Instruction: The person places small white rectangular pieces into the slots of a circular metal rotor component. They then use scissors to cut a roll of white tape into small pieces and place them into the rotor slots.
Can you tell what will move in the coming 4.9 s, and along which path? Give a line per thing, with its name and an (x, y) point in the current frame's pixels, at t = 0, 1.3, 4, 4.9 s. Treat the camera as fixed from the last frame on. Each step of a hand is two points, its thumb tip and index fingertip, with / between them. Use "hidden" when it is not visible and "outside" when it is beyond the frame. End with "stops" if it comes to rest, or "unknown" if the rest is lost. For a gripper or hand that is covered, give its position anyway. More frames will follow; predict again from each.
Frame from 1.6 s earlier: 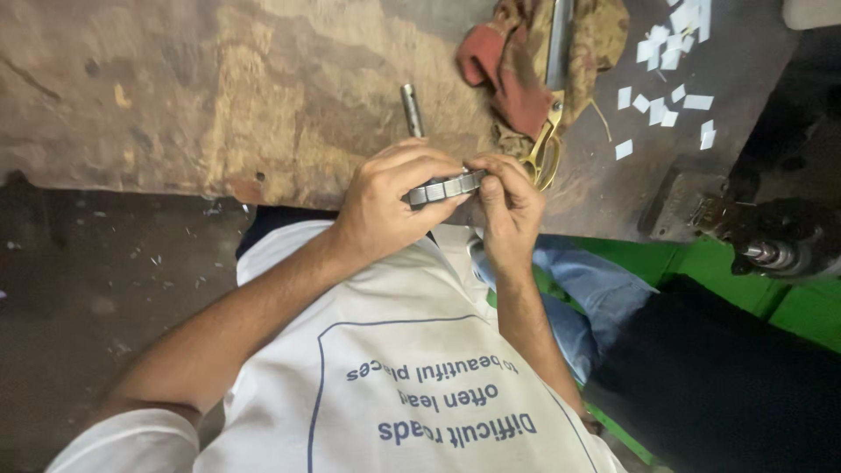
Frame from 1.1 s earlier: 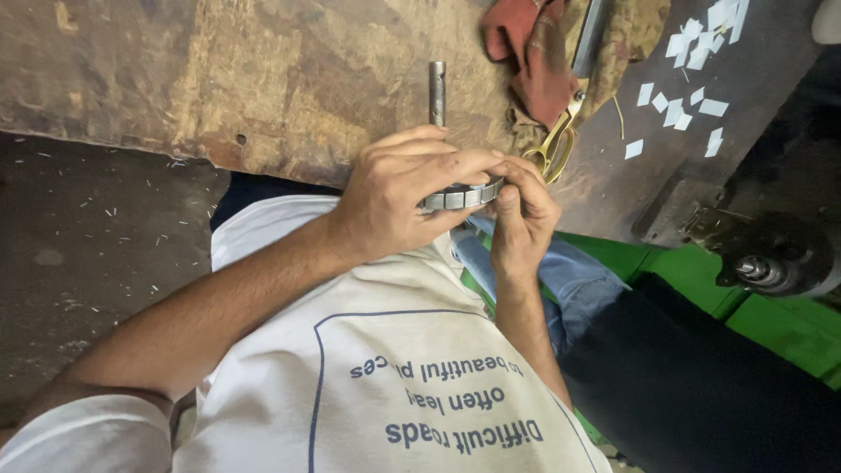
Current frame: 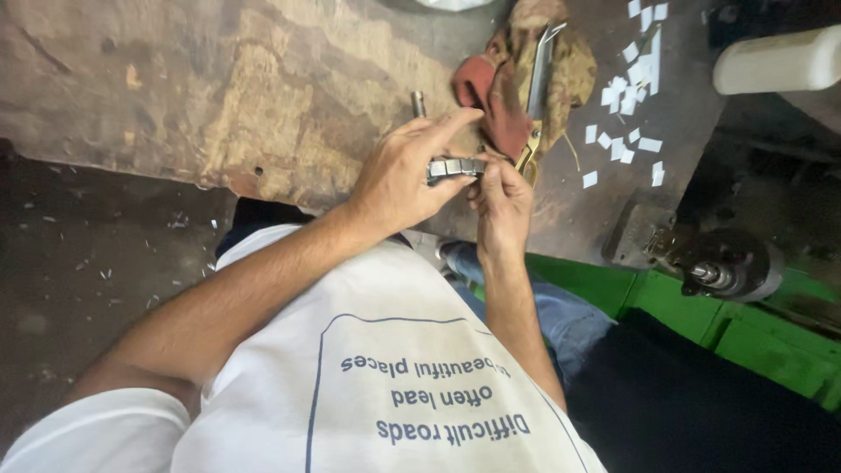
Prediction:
circular slotted metal rotor with shaft: (455, 168) (93, 45) hidden outside
small white rectangular piece: hidden (410, 168) hidden (142, 39)
left hand: (466, 181)/(476, 109) outside unknown
right hand: (492, 164)/(474, 159) (428, 172)/(427, 176) unknown

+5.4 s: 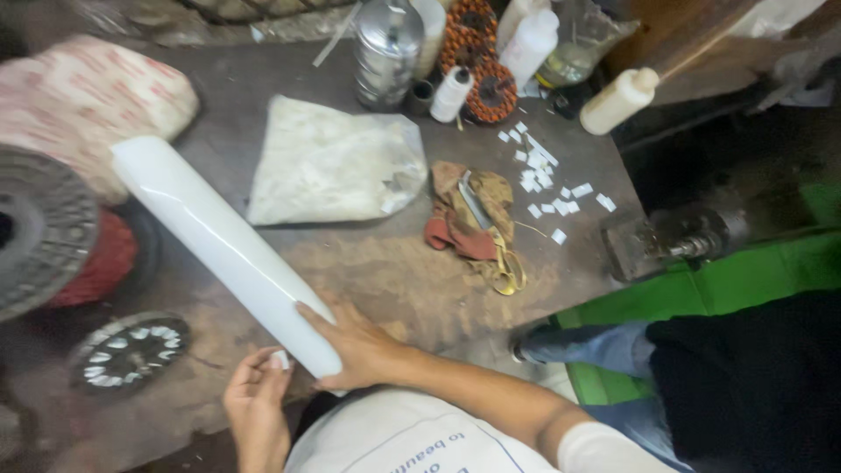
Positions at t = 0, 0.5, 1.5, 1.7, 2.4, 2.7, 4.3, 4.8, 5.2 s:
small white rectangular piece: (280, 359) (318, 367) (334, 401) (306, 403) (199, 411) (220, 407) (211, 402) (267, 389) (316, 291)
long roll of white film: (226, 256) (261, 263) (253, 316) (278, 284) outside outside outside stops
curled white film sheet: hidden hidden hidden hidden hidden hidden outside outside (425, 113)
left hand: (275, 359)/(273, 349) (319, 370)/(311, 358) (329, 397)/(325, 394) (258, 389)/(264, 379) (219, 417)/(206, 410) (229, 399)/(218, 398) (266, 381)/(260, 376) (280, 378)/(275, 372) (336, 322)/(320, 300)
right hand: (319, 387)/(302, 297) (423, 339)/(414, 312) (293, 374)/(282, 298) (320, 373)/(315, 284) outside outside outside outside (500, 65)/(502, 76)

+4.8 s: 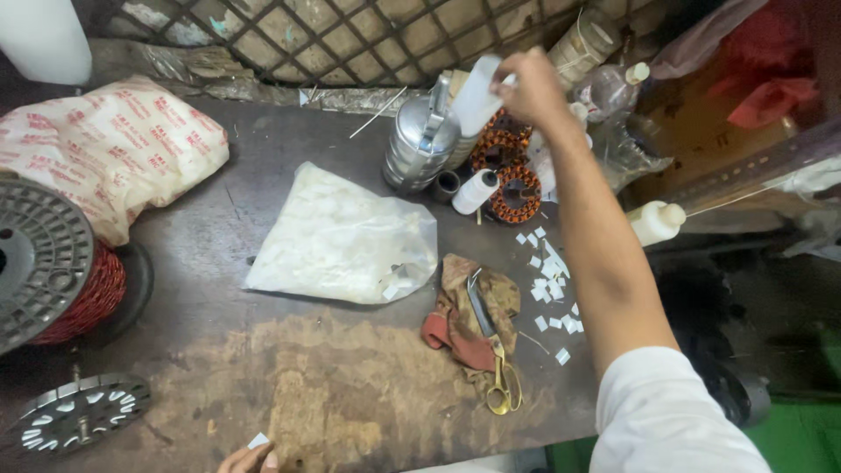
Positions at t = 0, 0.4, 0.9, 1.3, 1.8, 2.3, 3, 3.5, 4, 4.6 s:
small white rectangular piece: (259, 441) (328, 362) (384, 408) (386, 415) (389, 422) (422, 433) outside outside hidden hidden
curled white film sheet: (478, 95) (459, 225) (433, 396) (405, 408) (451, 384) (453, 379) (446, 381) (472, 403) (448, 411) (471, 376)
left hand: (273, 432)/(270, 423) (340, 398)/(330, 371) (400, 448)/(385, 416) (391, 411)/(395, 399) (393, 430)/(395, 415) (415, 438)/(409, 424) outside/(408, 469) outside (434, 412)/(435, 407) (443, 411)/(441, 399)
right hand: (494, 90)/(499, 83) (532, 197)/(532, 206) (469, 355)/(465, 361) (461, 367)/(451, 339) (457, 395)/(458, 367) (455, 390)/(458, 361) (473, 353)/(457, 336) (453, 406)/(432, 408) (482, 402)/(485, 378) (489, 381)/(493, 368)

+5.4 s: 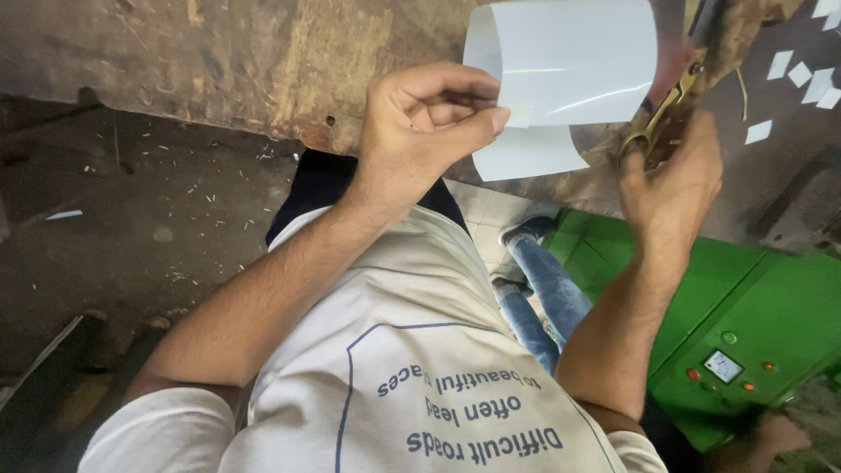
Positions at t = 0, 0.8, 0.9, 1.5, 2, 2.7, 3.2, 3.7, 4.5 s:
small white rectangular piece: (516, 117) (507, 92) (508, 90) (500, 86) (496, 86) (498, 90) (505, 85) (443, 51) outside
curled white film sheet: (565, 68) (560, 61) (561, 62) (564, 61) (564, 59) (564, 64) (562, 58) (537, 17) (555, 11)
gold-handled scissors: (683, 81) (551, 254) (535, 257) (502, 170) (498, 170) (498, 168) (500, 165) (513, 144) (498, 153)
left hand: (496, 120)/(494, 87) (490, 94)/(490, 62) (489, 93)/(490, 61) (484, 86)/(482, 60) (479, 87)/(477, 60) (480, 91)/(478, 65) (488, 87)/(486, 60) (405, 39)/outside (512, 27)/(494, 6)
right hand: (644, 142)/(670, 119) (578, 336)/(531, 299) (563, 332)/(523, 299) (512, 268)/(483, 238) (497, 262)/(480, 235) (461, 243)/(476, 240) (461, 230)/(477, 239) (478, 215)/(486, 220) (465, 208)/(471, 217)

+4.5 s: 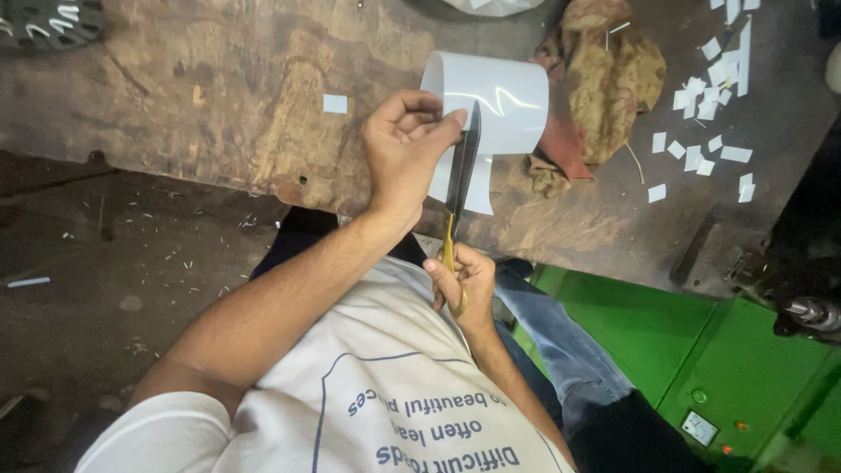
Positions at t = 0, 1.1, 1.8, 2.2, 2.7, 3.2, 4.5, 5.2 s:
curled white film sheet: (486, 108) (476, 104) (477, 109) (478, 126) (478, 126) (477, 129) (525, 76) (579, 5)
gold-handled scissors: (453, 213) (453, 198) (449, 216) (449, 202) (448, 211) (451, 201) (476, 187) (484, 190)
left hand: (455, 118)/(441, 103) (437, 150)/(431, 129) (447, 121)/(437, 89) (443, 137)/(434, 105) (441, 119)/(434, 95) (443, 121)/(432, 93) (476, 103)/(469, 63) (498, 57)/outside
right hand: (429, 261)/(435, 269) (429, 255)/(437, 265) (427, 261)/(435, 277) (427, 251)/(433, 263) (425, 260)/(436, 276) (431, 248)/(436, 263) (446, 239)/(453, 243) (453, 238)/(463, 247)

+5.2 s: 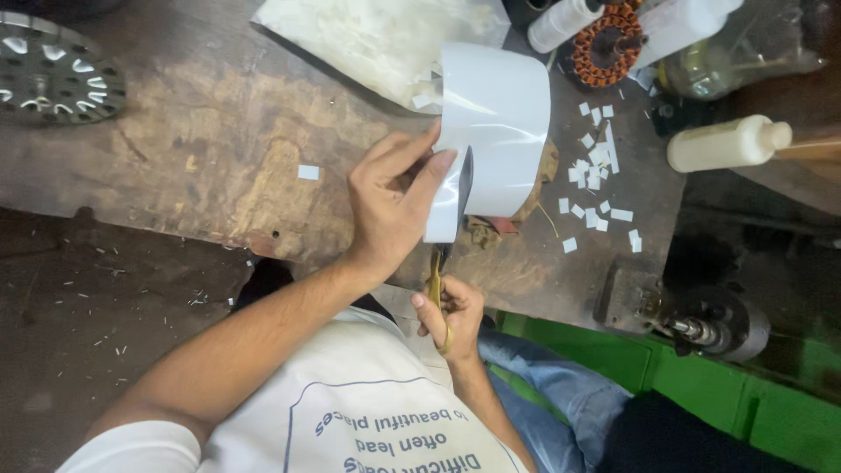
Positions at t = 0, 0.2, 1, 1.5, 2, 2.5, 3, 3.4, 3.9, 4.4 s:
curled white film sheet: (494, 129) (499, 133) (517, 117) (517, 119) (511, 135) (508, 129) (491, 122) (434, 65) (364, 83) (306, 98)
gold-handled scissors: (440, 255) (442, 252) (446, 252) (444, 254) (445, 256) (440, 249) (448, 212) (414, 130) (300, 16) (488, 267)
narrow white film strip: hidden hidden hidden hidden hidden hidden hidden hidden outside (451, 222)
left hand: (447, 156)/(442, 122) (449, 164)/(446, 131) (464, 130)/(460, 97) (463, 139)/(460, 106) (456, 167)/(450, 138) (460, 124)/(449, 76) (433, 124)/(428, 90) (360, 55)/(348, 16) outside (423, 221)/(435, 212)
right hand: (417, 296)/(425, 304) (418, 289)/(425, 293) (421, 287)/(430, 300) (422, 288)/(429, 299) (416, 276)/(424, 284) (416, 271)/(425, 282) (408, 247)/(416, 250) (376, 192)/(377, 193) (285, 83)/(301, 99) (459, 291)/(456, 309)

